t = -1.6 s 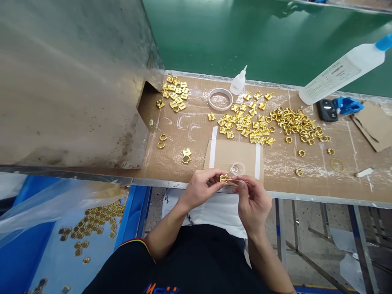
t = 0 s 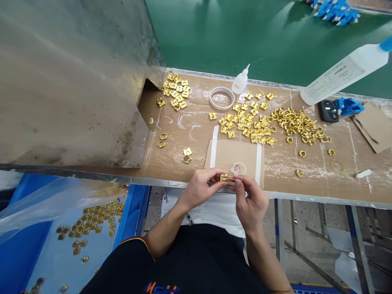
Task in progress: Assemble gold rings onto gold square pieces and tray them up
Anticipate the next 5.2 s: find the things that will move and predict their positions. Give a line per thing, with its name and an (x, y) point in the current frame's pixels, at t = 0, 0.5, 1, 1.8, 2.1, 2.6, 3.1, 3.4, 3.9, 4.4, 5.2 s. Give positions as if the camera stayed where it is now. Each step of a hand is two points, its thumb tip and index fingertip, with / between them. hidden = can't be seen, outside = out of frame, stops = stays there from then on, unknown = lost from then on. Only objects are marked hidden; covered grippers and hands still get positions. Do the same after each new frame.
thin applicator stick: (233, 181) (233, 180) (233, 180) (244, 169) (245, 169) (250, 175) (234, 180) stops
right hand: (237, 179)/(230, 178) (237, 180)/(231, 178) (239, 179)/(234, 177) (249, 168)/(239, 169) (254, 169)/(247, 170) (262, 174)/(255, 174) (240, 179)/(234, 179) (238, 179)/(232, 179) stops

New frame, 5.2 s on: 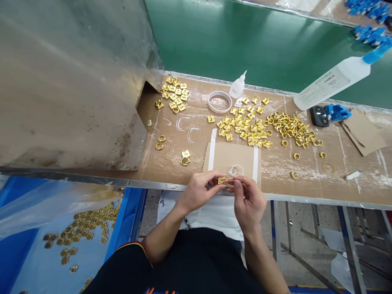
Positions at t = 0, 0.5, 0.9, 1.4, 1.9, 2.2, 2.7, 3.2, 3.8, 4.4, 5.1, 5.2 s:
thin applicator stick: (230, 182) (230, 182) (230, 181) (229, 182) (228, 182) (228, 182) (228, 182) (228, 182) (240, 170) (242, 172) (231, 185) (230, 184)
right hand: (236, 180)/(231, 180) (236, 180)/(232, 180) (236, 180)/(231, 180) (235, 181)/(230, 181) (232, 182)/(227, 181) (233, 182)/(225, 181) (233, 181)/(227, 181) (232, 182)/(227, 183) (245, 171)/(238, 170) (248, 171)/(242, 171) (238, 186)/(232, 183) (236, 185)/(230, 182)

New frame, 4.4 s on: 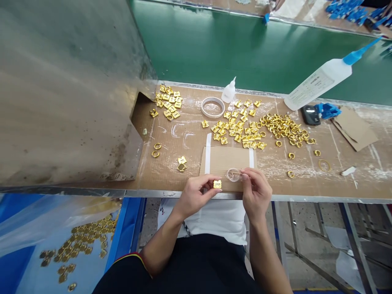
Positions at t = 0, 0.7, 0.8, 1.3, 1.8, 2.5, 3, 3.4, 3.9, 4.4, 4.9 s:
gold square piece: (217, 184) (217, 184) (217, 184) (217, 184) (217, 184) (218, 184) (218, 184) (217, 185) (215, 183) (196, 225) outside
thin applicator stick: (238, 175) (228, 188) (227, 188) (225, 187) (225, 187) (225, 186) (225, 188) (224, 188) (238, 172) hidden hidden
left hand: (220, 189)/(221, 181) (221, 190)/(222, 181) (221, 189)/(222, 182) (222, 189)/(221, 182) (221, 189)/(222, 182) (223, 189)/(222, 182) (222, 188)/(222, 182) (222, 188)/(223, 182) (218, 187)/(219, 179) (206, 238)/(205, 215) outside/(87, 269)
right hand: (244, 174)/(238, 173) (235, 189)/(229, 186) (232, 188)/(226, 185) (231, 187)/(224, 185) (230, 186)/(224, 184) (231, 185)/(224, 184) (231, 186)/(224, 184) (230, 187)/(223, 185) (244, 173)/(240, 170) (196, 222)/(200, 223) outside/(113, 266)

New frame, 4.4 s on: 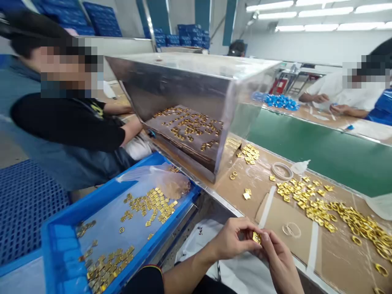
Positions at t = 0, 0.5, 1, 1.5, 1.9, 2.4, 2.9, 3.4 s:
gold square piece: (257, 238) (186, 219) (154, 223) (161, 224) (205, 207) (303, 225) (295, 219) (296, 217)
gold ring: hidden hidden hidden hidden (228, 216) (328, 238) (303, 222) (300, 219)
left hand: (266, 250)/(265, 237) (184, 224)/(195, 209) (153, 225)/(160, 216) (161, 229)/(167, 219) (205, 212)/(208, 200) (309, 231)/(303, 220) (302, 224)/(294, 214) (305, 225)/(297, 215)
right hand: (262, 231)/(256, 243) (194, 212)/(198, 220) (175, 143)/(180, 138) (163, 144)/(164, 146) (224, 210)/(226, 206) (338, 240)/(327, 231) (306, 223)/(302, 219) (303, 222)/(295, 216)

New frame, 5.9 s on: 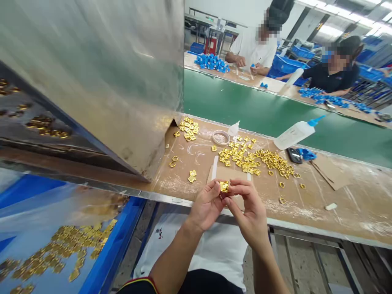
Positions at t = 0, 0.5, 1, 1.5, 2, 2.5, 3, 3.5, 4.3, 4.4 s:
gold square piece: (224, 187) (231, 195) (230, 200) (218, 194) (218, 197) (222, 201) (221, 201) (221, 204) (218, 203) (216, 201)
gold ring: (227, 186) (234, 194) (233, 203) (224, 195) (223, 198) (227, 201) (225, 201) (224, 205) (221, 205) (219, 203)
left hand: (220, 182)/(225, 183) (231, 189)/(234, 193) (228, 202)/(228, 199) (217, 184)/(221, 201) (222, 188)/(225, 197) (224, 191)/(231, 198) (225, 193)/(228, 198) (226, 195)/(229, 198) (225, 191)/(222, 194) (222, 189)/(221, 193)
right hand: (228, 196)/(229, 191) (234, 195)/(229, 197) (233, 201)/(230, 199) (231, 202)/(228, 193) (227, 193)/(221, 193) (231, 195)/(225, 197) (230, 201)/(223, 200) (226, 206)/(220, 203) (222, 202)/(216, 202) (220, 200)/(215, 202)

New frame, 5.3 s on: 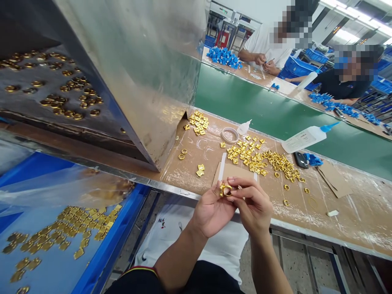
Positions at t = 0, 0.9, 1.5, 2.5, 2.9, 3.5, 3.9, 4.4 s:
gold square piece: (222, 190) (226, 194) (225, 192) (224, 191) (225, 193) (232, 197) (234, 198) (228, 195)
gold ring: (227, 190) (231, 195) (229, 193) (229, 193) (231, 194) (238, 199) (238, 198) (233, 196)
left hand: (228, 179)/(226, 183) (234, 182)/(230, 191) (231, 182)/(233, 184) (232, 180)/(230, 185) (233, 182)/(229, 188) (238, 184)/(238, 191) (236, 189)/(237, 196) (233, 187)/(231, 197)
right hand: (229, 193)/(230, 197) (235, 192)/(233, 194) (233, 188)/(233, 196) (236, 190)/(233, 188) (234, 196)/(234, 199) (244, 196)/(239, 194) (244, 193)/(237, 195) (236, 198)/(235, 200)

